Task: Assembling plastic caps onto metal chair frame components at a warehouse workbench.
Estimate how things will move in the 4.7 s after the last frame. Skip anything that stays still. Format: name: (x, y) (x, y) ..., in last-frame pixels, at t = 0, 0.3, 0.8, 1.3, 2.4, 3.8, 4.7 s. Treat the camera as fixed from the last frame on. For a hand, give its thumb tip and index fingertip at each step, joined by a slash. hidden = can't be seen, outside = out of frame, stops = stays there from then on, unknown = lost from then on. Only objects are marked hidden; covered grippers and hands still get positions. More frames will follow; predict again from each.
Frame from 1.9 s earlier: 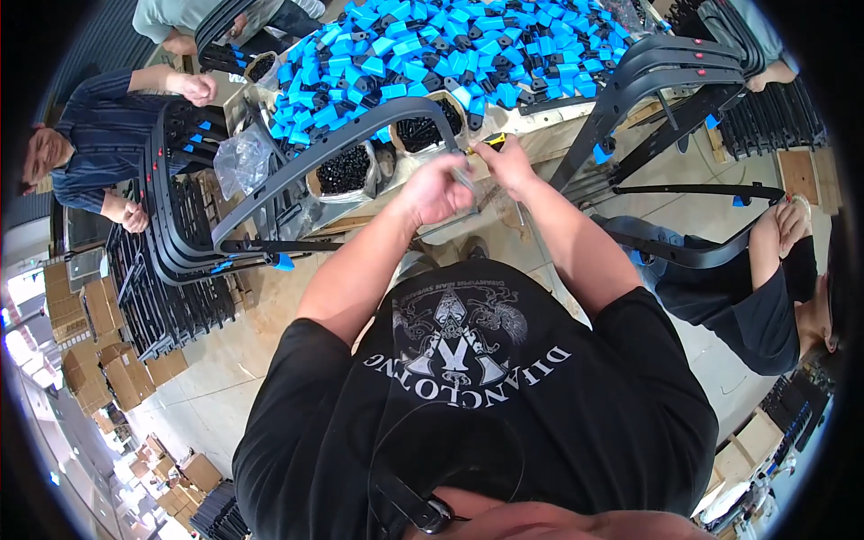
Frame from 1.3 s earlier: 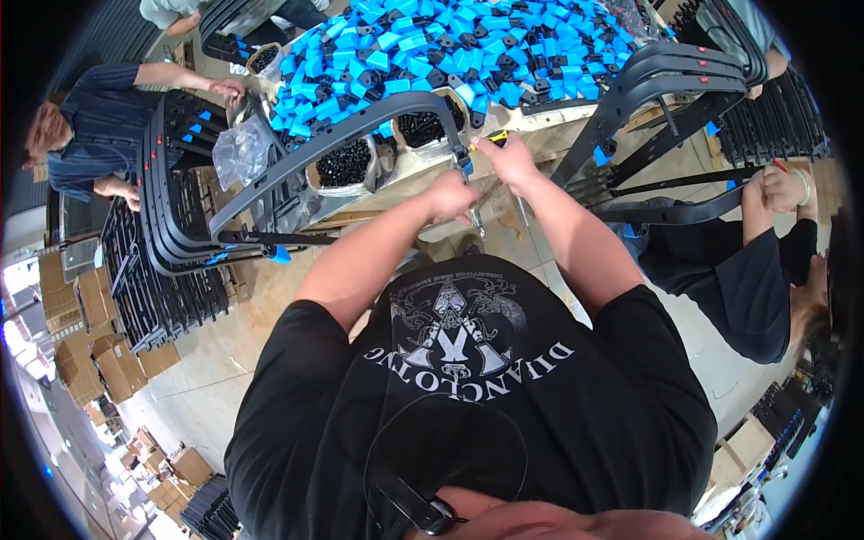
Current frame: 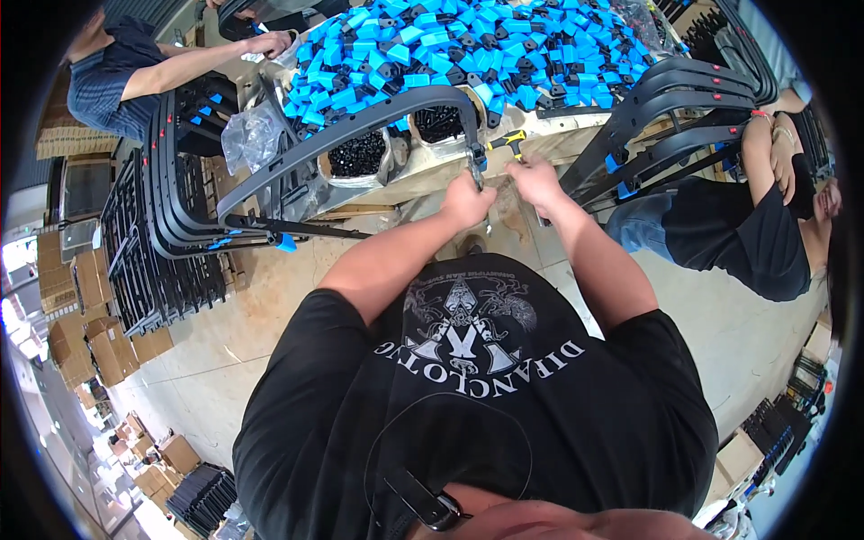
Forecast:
black metal chair frame with blue caps: (348, 128) (348, 128) (348, 128) (348, 128) (351, 143) (368, 146) (357, 132)
silver ratchet wrench: (477, 175) (403, 181) (355, 171) (352, 177) (352, 177) (352, 177) (360, 173)
yellow and black T-handle hex key: (513, 143) (498, 143) (475, 198) (352, 171) (352, 171) (352, 171) (340, 169)
left hand: (486, 189)/(472, 186) (417, 198)/(414, 193) (362, 186)/(352, 171) (328, 261)/(325, 252) (296, 232)/(296, 238) (302, 238)/(295, 234) (305, 236)/(290, 234)
right hand: (501, 168)/(514, 163) (488, 155)/(499, 131) (469, 203)/(473, 187) (389, 181)/(401, 162) (472, 163)/(482, 167) (467, 166)/(482, 157) (384, 191)/(387, 184)

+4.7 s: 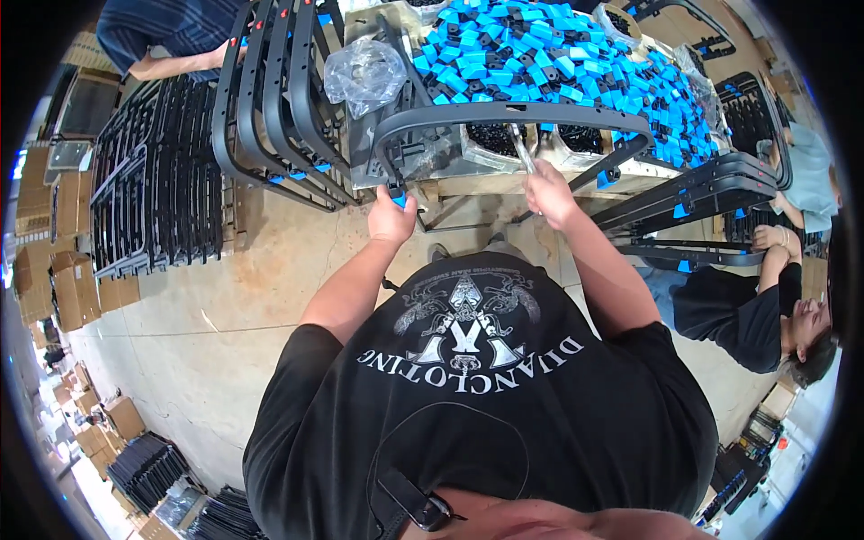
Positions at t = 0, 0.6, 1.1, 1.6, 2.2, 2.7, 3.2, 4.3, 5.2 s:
silver ratchet wrench: (524, 153) (470, 235) (447, 204) (428, 220) (424, 216) (417, 205) (413, 197) (454, 214) (526, 156)
yellow and black T-handle hex key: (520, 142) (435, 203) (359, 198) (373, 187) (371, 186) (375, 187) (376, 186) (416, 174) (495, 130)
left hand: (412, 196)/(387, 188) (420, 213)/(424, 203) (359, 188)/(358, 188) (372, 175)/(370, 176) (368, 177)/(367, 178) (371, 178)/(376, 190) (382, 178)/(366, 184) (420, 184)/(405, 168) (405, 210)/(369, 190)
right hand: (529, 178)/(527, 173) (482, 251)/(471, 232) (448, 221)/(453, 226) (432, 228)/(435, 237) (425, 226)/(425, 233) (415, 216)/(421, 217) (411, 221)/(424, 211) (444, 217)/(439, 225) (582, 176)/(585, 165)

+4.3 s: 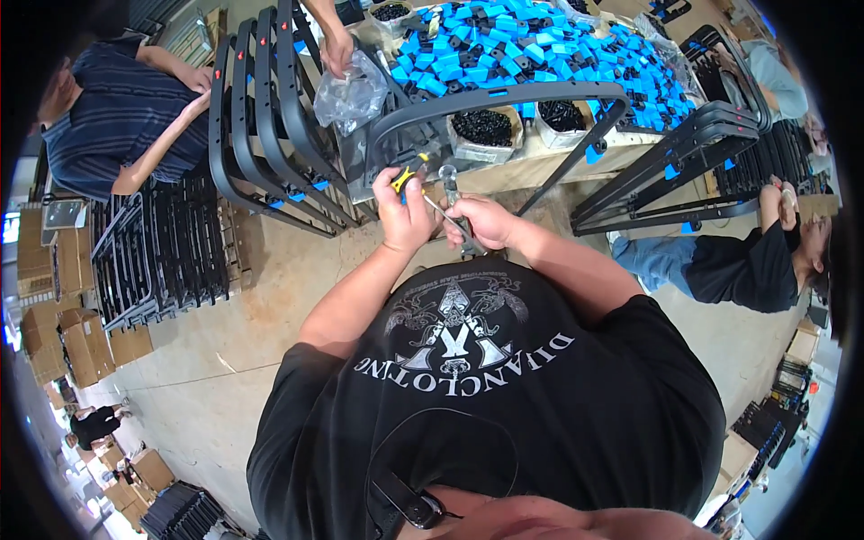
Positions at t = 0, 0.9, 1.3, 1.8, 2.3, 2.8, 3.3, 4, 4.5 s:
black metal chair frame with blue caps: (499, 97) (483, 109) (493, 110) (484, 120) (489, 121) (485, 128) (485, 134) (479, 125) (479, 117)
silver ratchet wrench: (455, 202) (512, 140) stops
yellow and black T-handle hex key: (410, 178) (479, 123) stops
left hand: (417, 183)/(400, 170) (405, 217)/(366, 203) (407, 208)/(392, 203) (375, 212)/(366, 197) (368, 86)/(357, 87) (348, 110)/(350, 109) (349, 122)/(339, 120) (335, 133)/(331, 135) (369, 75)/(355, 69)
right hand: (445, 211)/(441, 220) (568, 150)/(568, 139) (586, 74)/(585, 81) (582, 66)/(585, 67) (563, 63)/(574, 71) stops

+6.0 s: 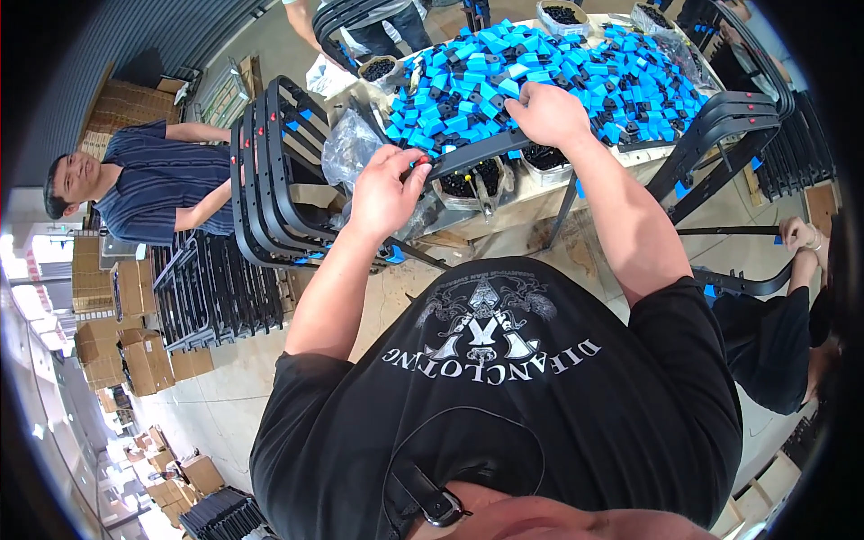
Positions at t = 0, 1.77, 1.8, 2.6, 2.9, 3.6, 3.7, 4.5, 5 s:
black metal chair frame with blue caps: (459, 158) (494, 220) (488, 226) (681, 301) (727, 240) (777, 198) (774, 186) (749, 168) (749, 168)
small red plastic plug: (423, 161) (441, 238) (436, 245) (687, 326) (740, 265) (783, 209) (782, 194) (772, 169) (772, 169)
left hand: (424, 169)/(418, 162) (372, 252)/(362, 251) (369, 255)/(358, 254) (561, 310)/(559, 305) (661, 291)/(668, 278) (745, 225)/(743, 221) (747, 209)/(744, 205) (647, 251)/(646, 231) (403, 383)/(402, 382)
right hand: (514, 104)/(531, 109) (604, 186)/(600, 200) (603, 200)/(599, 215) (759, 319)/(763, 309) (709, 367)/(710, 365) (642, 421)/(638, 424) (634, 428)/(628, 431) (657, 380)/(654, 383) (613, 303)/(618, 311)

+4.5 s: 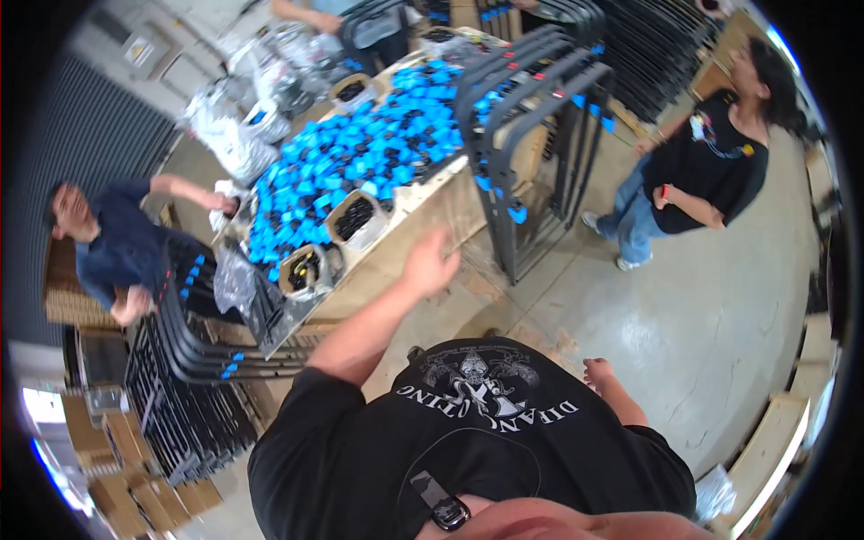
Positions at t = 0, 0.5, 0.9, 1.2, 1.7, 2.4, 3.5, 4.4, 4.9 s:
bare black metal chair frame: hidden hidden hidden hidden hidden hidden (157, 449) (134, 524) outside
left hand: (452, 260)/(444, 243) (352, 458)/(353, 457) (364, 443)/(369, 444) (368, 497)/(378, 498) (342, 494)/(351, 493) (241, 510)/(245, 510) (262, 500)/(269, 500) (306, 482)/(312, 477) (321, 526)/(325, 522)
right hand: (584, 361)/(586, 365) (489, 316)/(499, 321) (327, 383)/(332, 376) (268, 431)/(272, 427) (260, 408)/(260, 405) (172, 401)/(182, 398) (124, 406)/(128, 408) (145, 517)/(145, 518) outside

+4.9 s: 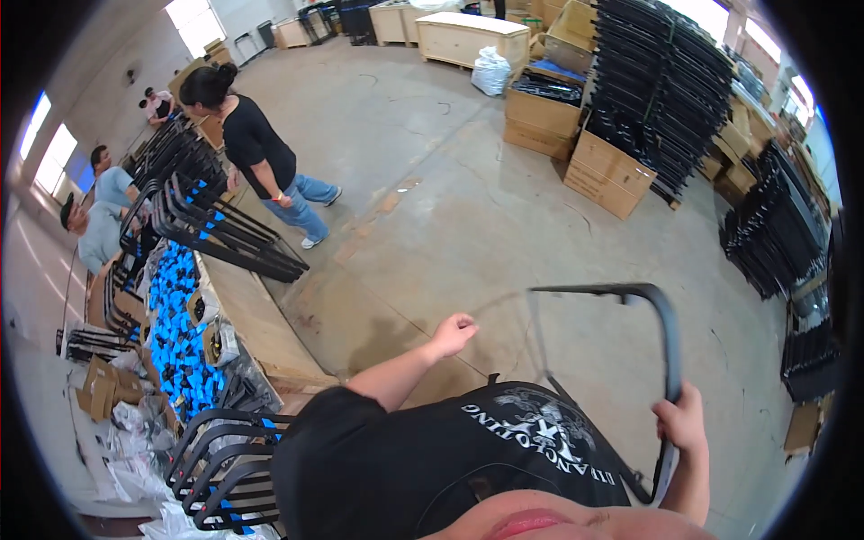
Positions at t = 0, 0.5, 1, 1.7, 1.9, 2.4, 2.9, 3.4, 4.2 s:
bare black metal chair frame: (671, 371) (426, 323) (336, 322) (252, 318) (239, 318) (237, 325) (210, 311) (186, 314) (176, 321)
left hand: (472, 327)/(470, 328) (375, 341)/(373, 348) (322, 404)/(336, 410) (264, 422)/(270, 420) (261, 434)/(270, 425) (256, 418)/(256, 422) (240, 398)/(246, 385) (208, 379)/(213, 369) (172, 347)/(181, 361)
right hand: (658, 407)/(664, 397) (469, 311)/(457, 304) (358, 275)/(334, 253) (245, 241)/(253, 251) (225, 245)/(238, 257) (218, 260)/(229, 268) (181, 260)/(192, 263) (165, 277)/(173, 279) (195, 308)/(192, 310)

